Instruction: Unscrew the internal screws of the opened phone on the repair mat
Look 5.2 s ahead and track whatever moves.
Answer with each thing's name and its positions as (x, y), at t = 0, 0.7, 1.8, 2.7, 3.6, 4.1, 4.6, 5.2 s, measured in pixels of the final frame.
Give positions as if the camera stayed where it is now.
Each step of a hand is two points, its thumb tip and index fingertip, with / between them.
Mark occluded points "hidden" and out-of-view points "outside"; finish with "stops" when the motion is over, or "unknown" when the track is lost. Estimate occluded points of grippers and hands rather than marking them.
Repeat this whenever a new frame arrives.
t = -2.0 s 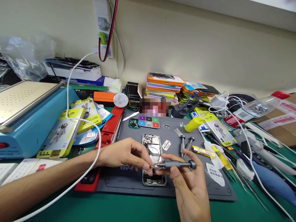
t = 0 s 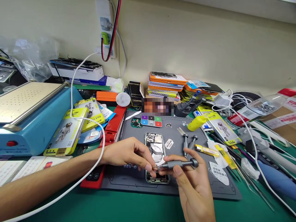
gray precision screwdriver: (177, 164) (177, 165) (165, 177) (158, 181) stops
left hand: (156, 172)/(155, 169) (156, 173)/(156, 172) (159, 147)/(152, 157) (158, 150)/(152, 158) (156, 150)/(152, 160) stops
right hand: (179, 162)/(184, 150) (178, 163)/(183, 150) (161, 179)/(168, 164) (165, 186)/(161, 171) (161, 188)/(160, 167) (154, 184)/(158, 168) (163, 188)/(154, 177) (163, 186)/(160, 167)

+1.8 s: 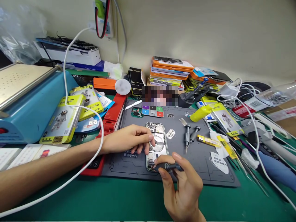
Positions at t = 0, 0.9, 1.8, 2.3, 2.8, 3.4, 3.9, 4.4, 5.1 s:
gray precision screwdriver: (167, 166) (161, 171) (163, 168) (161, 169) (161, 169) (162, 169) (163, 168) stops
left hand: (162, 137)/(153, 147) (161, 140)/(154, 148) (158, 140)/(153, 149) (158, 140)/(154, 149) (157, 139)/(154, 149) (156, 140)/(154, 149) (154, 141)/(153, 149) (155, 140)/(153, 149) (159, 142)/(154, 149)
right hand: (162, 168)/(173, 154) (167, 175)/(166, 161) (164, 177)/(164, 158) (156, 173)/(162, 158) (165, 177)/(156, 167) (165, 175)/(164, 158) (175, 175)/(169, 158) (175, 171)/(169, 154) (165, 173)/(168, 155)

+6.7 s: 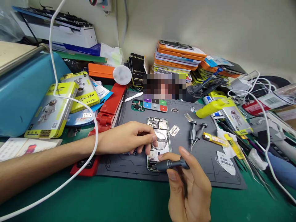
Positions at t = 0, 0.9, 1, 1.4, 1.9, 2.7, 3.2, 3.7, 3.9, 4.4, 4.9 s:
gray precision screwdriver: (171, 164) (164, 173) (164, 174) (188, 176) (184, 166) (172, 168) (167, 171) (169, 172) (172, 171) (192, 172) (178, 166)
left hand: (158, 139)/(155, 147) (161, 141)/(156, 148) (160, 141)/(156, 148) (158, 172)/(158, 166) (165, 147)/(156, 151) (163, 139)/(145, 151) (169, 142)/(142, 154) (168, 141)/(152, 145) (167, 159)/(155, 158) (162, 166)/(155, 167) (166, 144)/(150, 150)
right hand: (170, 169)/(182, 149) (169, 182)/(169, 166) (172, 182)/(171, 165) (178, 175)/(203, 165) (178, 167)/(205, 150) (166, 170)/(179, 154) (163, 173)/(172, 161) (172, 178)/(177, 161) (168, 174)/(182, 159) (183, 170)/(214, 163) (172, 169)/(190, 151)

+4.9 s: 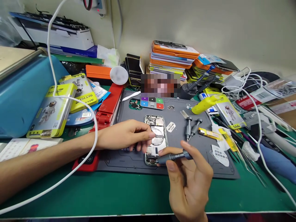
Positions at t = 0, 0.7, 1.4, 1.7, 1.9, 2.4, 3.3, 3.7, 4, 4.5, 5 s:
gray precision screwdriver: (173, 157) (169, 156) (170, 157) (171, 157) (180, 158) (183, 157) (176, 155) (170, 160) stops
left hand: (162, 137)/(147, 144) (160, 149)/(149, 151) (161, 147)/(149, 152) (160, 147)/(149, 152) (157, 152)/(153, 155) (157, 151)/(152, 156) (158, 148)/(153, 153) (159, 147)/(154, 152) (163, 142)/(152, 150) (159, 142)/(150, 148) (158, 148)/(153, 150)
right hand: (168, 161)/(183, 142) (165, 160)/(178, 142) (166, 162)/(177, 145) (166, 161)/(178, 144) (172, 159)/(188, 142) (175, 158)/(194, 140) (170, 160)/(185, 142) (164, 161)/(171, 147) (173, 167)/(178, 148) (169, 167)/(182, 150) (169, 164)/(183, 148)

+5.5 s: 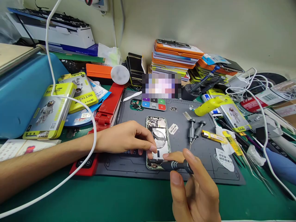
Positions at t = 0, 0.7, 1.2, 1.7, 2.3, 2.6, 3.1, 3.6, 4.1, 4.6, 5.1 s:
gray precision screwdriver: (175, 165) (174, 168) (176, 167) (175, 166) (199, 170) (195, 166) (198, 165) (197, 163) (197, 160) (197, 159) (195, 159)
left hand: (164, 150)/(155, 156) (164, 152)/(154, 155) (164, 152)/(155, 155) (165, 151)/(154, 153) (158, 154)/(156, 156) (158, 154)/(158, 157) (158, 154)/(160, 157) (157, 155)/(158, 158) (158, 151)/(161, 156) stops
right hand: (172, 169)/(191, 156) (180, 175)/(186, 160) (188, 172)/(192, 155) (181, 171)/(190, 155) (180, 166)/(225, 159) (180, 163)/(223, 149) (183, 164)/(222, 153) (182, 162)/(218, 151) (184, 159)/(217, 150) (185, 160)/(215, 151) (186, 159)/(213, 148)

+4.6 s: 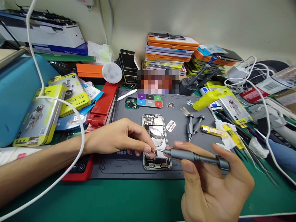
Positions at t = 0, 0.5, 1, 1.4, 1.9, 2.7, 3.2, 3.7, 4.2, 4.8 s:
gray precision screwdriver: (194, 157) (193, 156) (191, 155) (190, 154) (194, 167) (166, 167) (156, 169) (155, 167) (159, 168) (158, 165)
left hand: (154, 151)/(158, 154) (154, 151)/(158, 155) (153, 154)/(156, 157) (153, 157)/(160, 159) (154, 130)/(153, 144) (153, 124)/(139, 137) (156, 126)/(139, 139) (157, 128)/(137, 142) (157, 130)/(133, 140) (155, 122)/(135, 136)
right hand: (182, 158)/(214, 147) (184, 157)/(212, 144) (186, 157)/(207, 143) (190, 154)/(207, 137) (182, 164)/(217, 151) (160, 168)/(169, 156) (160, 170)/(165, 163) (169, 178)/(164, 164) (173, 172)/(166, 162) (164, 170)/(167, 156)

